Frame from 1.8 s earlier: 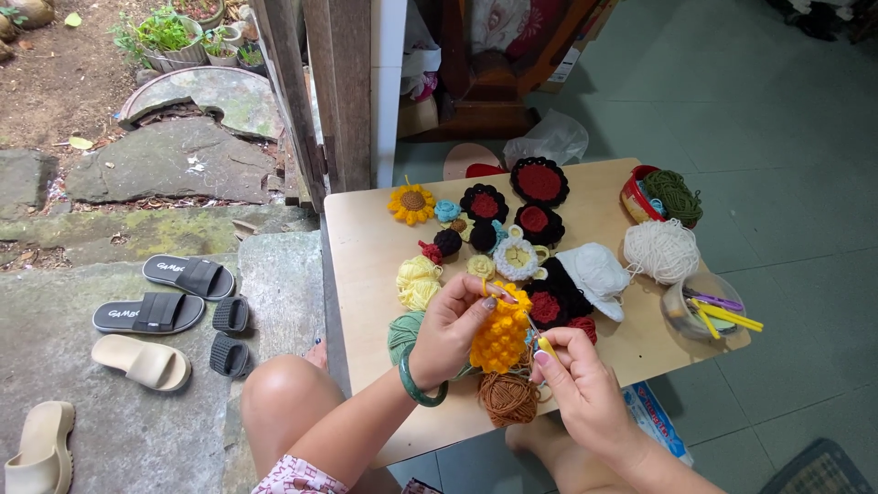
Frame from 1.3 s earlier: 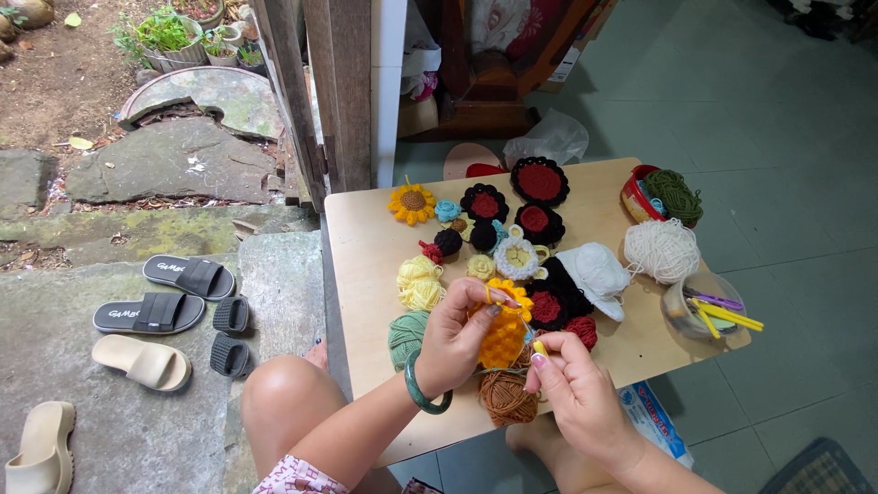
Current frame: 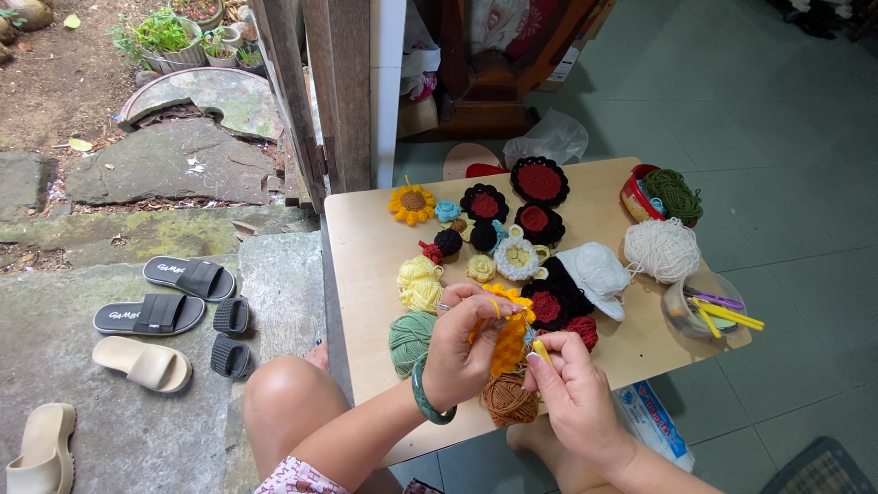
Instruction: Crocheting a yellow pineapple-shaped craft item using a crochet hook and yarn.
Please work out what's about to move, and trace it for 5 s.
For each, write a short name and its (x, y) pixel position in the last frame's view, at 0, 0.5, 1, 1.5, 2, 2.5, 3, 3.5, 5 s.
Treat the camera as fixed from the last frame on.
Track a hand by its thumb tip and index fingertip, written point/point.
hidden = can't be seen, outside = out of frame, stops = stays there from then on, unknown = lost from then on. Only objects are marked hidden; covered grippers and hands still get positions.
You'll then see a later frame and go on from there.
yellow crocheted pineapple piece: (508, 333) (512, 333) (513, 333) (516, 342) (513, 343) (511, 343) (513, 344) (517, 352) (473, 389)
yellow-handled crochet hook: (538, 347) (542, 343) (540, 342) (543, 340) (541, 347) (540, 348) (540, 347) (543, 353) (540, 380)
left hand: (497, 324)/(505, 320) (499, 329)/(504, 327) (501, 327)/(504, 325) (510, 327)/(514, 320) (508, 326)/(509, 322) (508, 329)/(510, 327) (511, 334)/(513, 333) (520, 357)/(527, 302) (479, 364)/(520, 347)
right hand: (538, 364)/(534, 347) (541, 359)/(535, 349) (540, 360)/(534, 349) (542, 360)/(539, 337) (542, 366)/(537, 343) (543, 366)/(534, 345) (541, 367)/(535, 345) (549, 373)/(545, 353) (554, 395)/(537, 385)

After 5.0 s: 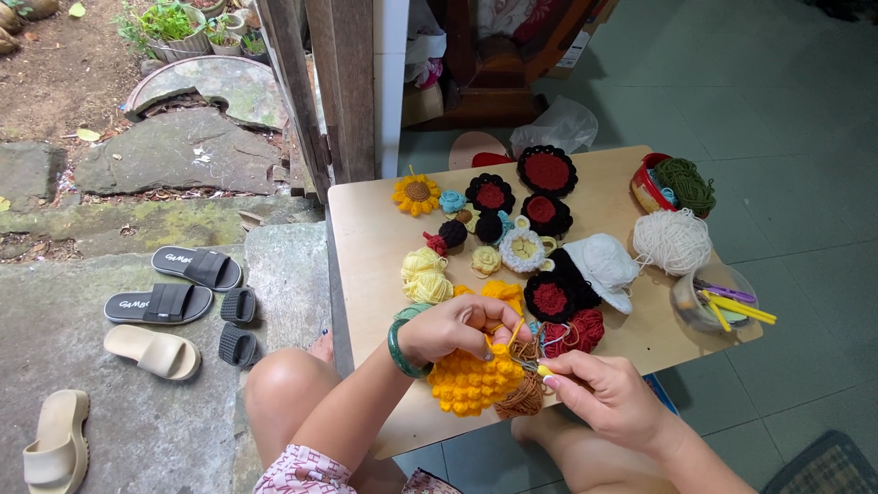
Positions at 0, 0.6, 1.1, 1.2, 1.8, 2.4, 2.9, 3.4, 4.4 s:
yellow crocheted pineapple piece: (475, 379) (475, 379) (478, 374) (481, 374) (491, 367) (492, 373) (499, 368) (500, 375) (505, 359)
left hand: (482, 354)/(523, 337) (482, 355)/(522, 340) (478, 345)/(520, 330) (480, 345)/(522, 328) (500, 335)/(520, 321) (499, 330)/(515, 325) (492, 339)/(518, 322) (492, 339)/(516, 323) (515, 354)/(535, 316)
right hand: (557, 386)/(540, 376) (559, 383)/(546, 391) (554, 385)/(548, 365) (555, 382)/(548, 365) (561, 378)/(552, 364) (559, 379)/(555, 362) (560, 378)/(549, 363) (557, 381)/(553, 365) (557, 378)/(542, 329)

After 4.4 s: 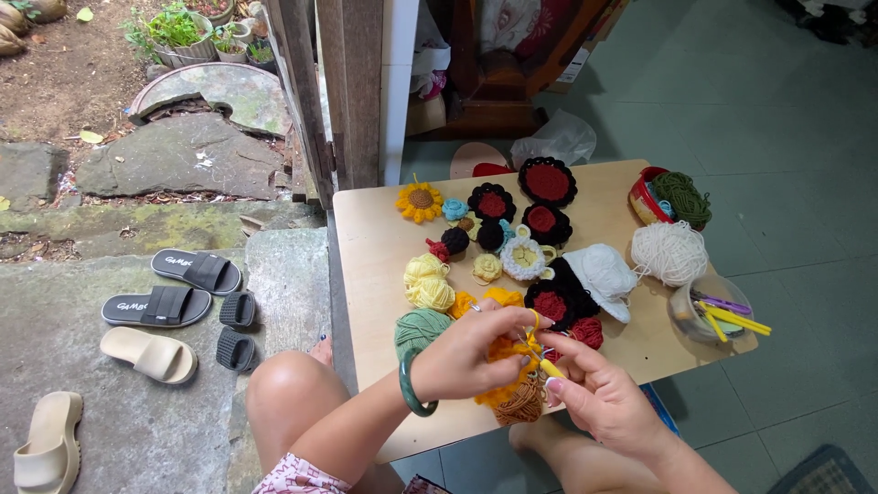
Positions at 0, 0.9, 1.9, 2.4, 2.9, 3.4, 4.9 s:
yellow crocheted pineapple piece: (506, 368) (522, 370) (491, 392) (497, 387) (518, 382) (525, 381) (533, 352)
yellow-handled crochet hook: (549, 366) (558, 366) (546, 372) (560, 384) (555, 373) (560, 370) (585, 362)
left hand: (516, 363)/(535, 325) (526, 358)/(537, 309) (502, 360)/(532, 330) (505, 364)/(534, 333) (535, 388)/(546, 330) (529, 379)/(550, 331) (540, 378)/(544, 316)
right hand: (557, 387)/(541, 339) (562, 389)/(555, 350) (564, 394)/(548, 371) (572, 401)/(551, 376) (564, 388)/(543, 357) (570, 387)/(552, 361) (592, 369)/(578, 337)

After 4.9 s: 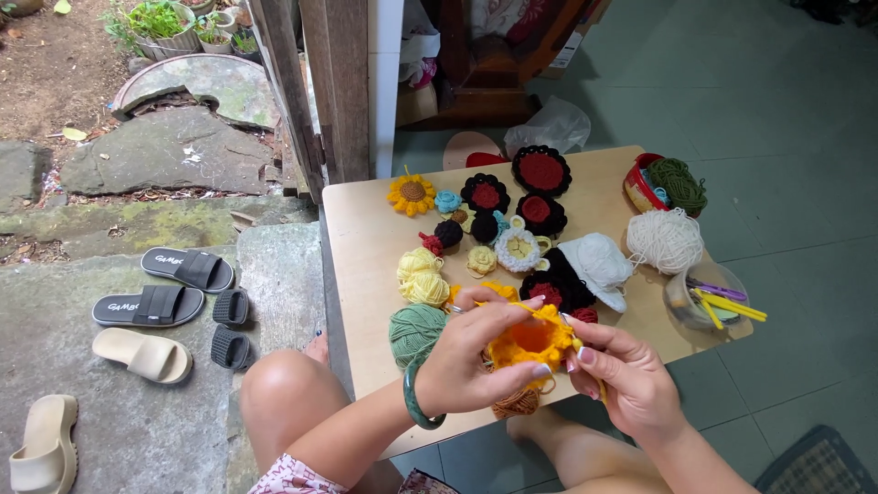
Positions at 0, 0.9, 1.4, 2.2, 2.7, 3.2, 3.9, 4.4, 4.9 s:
yellow crocheted pineapple piece: (530, 343) (527, 353) (518, 356) (523, 353) (527, 328) (521, 315) (526, 324) (508, 347) (508, 321)
yellow-handled crochet hook: (582, 351) (572, 347) (548, 368) (543, 367) (544, 348) (543, 344) (545, 345) (543, 347) (541, 352)
left hand: (536, 370)/(541, 307) (536, 376)/(535, 339) (502, 371)/(533, 350) (510, 371)/(531, 352) (520, 355)/(537, 329) (522, 354)/(535, 323) (523, 342)/(530, 316) (508, 337)/(517, 311) (503, 336)/(516, 312)
right hand: (588, 358)/(575, 326) (580, 355)/(565, 325) (581, 400)/(552, 377) (577, 403)/(546, 374) (562, 384)/(543, 353) (561, 382)/(542, 351) (552, 361)/(544, 343) (549, 363)/(539, 335) (551, 373)/(530, 339)

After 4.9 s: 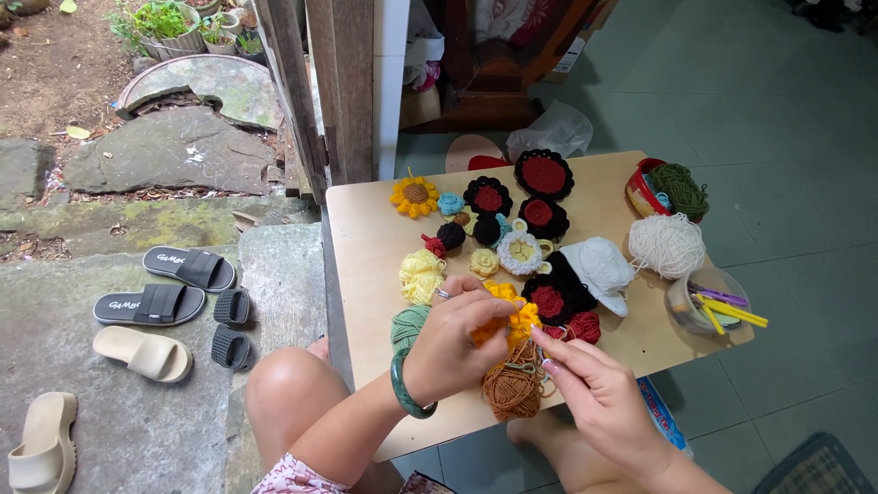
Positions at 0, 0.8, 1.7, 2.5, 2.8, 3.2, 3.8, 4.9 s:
yellow crocheted pineapple piece: (508, 321) (505, 364) (536, 344) (514, 356) (526, 343) (519, 319) (516, 365) (511, 337)
yellow-handled crochet hook: (540, 353) (556, 361) (574, 353) (533, 365) (536, 359) (540, 345) (547, 345) (551, 370)
left hand: (503, 336)/(515, 312) (510, 351)/(529, 333) (525, 356)/(537, 285) (500, 356)/(541, 314) (508, 353)/(545, 311) (504, 350)/(538, 301) (518, 355)/(526, 295) (503, 351)/(527, 326)
right hand: (551, 373)/(529, 340) (564, 377)/(538, 347) (583, 371)/(571, 335) (575, 403)/(537, 370) (573, 396)/(538, 367) (557, 379)/(539, 352) (550, 375)/(544, 355) (561, 385)/(535, 359)

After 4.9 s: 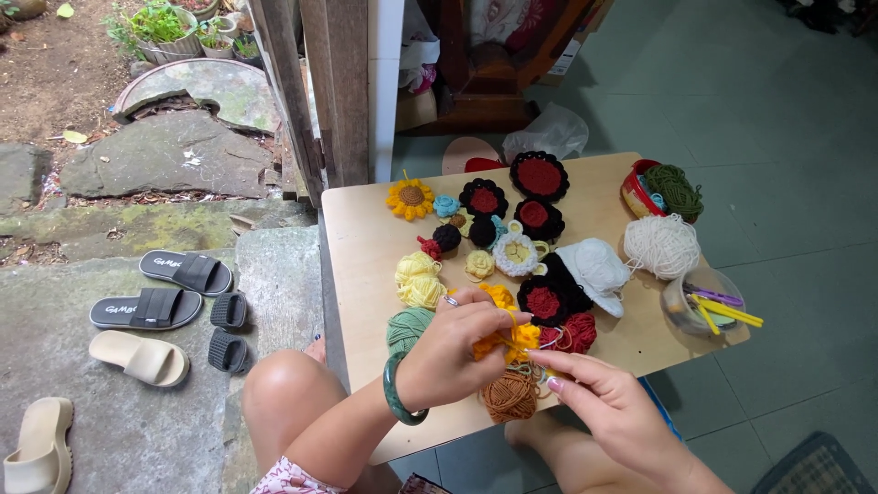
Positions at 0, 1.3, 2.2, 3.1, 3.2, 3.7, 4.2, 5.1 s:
yellow crocheted pineapple piece: (508, 338) (513, 357) (497, 380) (505, 361) (503, 365) (481, 372) (475, 387) (523, 347)
yellow-handled crochet hook: (547, 370) (538, 353) (553, 381) (533, 354) (539, 363) (534, 367) (552, 389) (562, 352)
left hand: (500, 351)/(524, 327) (521, 356)/(535, 316) (492, 370)/(535, 348) (519, 366)/(527, 352) (517, 370)/(538, 325) (491, 369)/(531, 331) (487, 379)/(532, 361) (518, 366)/(540, 325)
right hand: (557, 386)/(531, 360) (547, 375)/(528, 338) (566, 398)/(541, 369) (550, 386)/(531, 357) (550, 384)/(538, 350) (555, 390)/(538, 367) (566, 403)/(543, 385) (572, 364)/(555, 329)

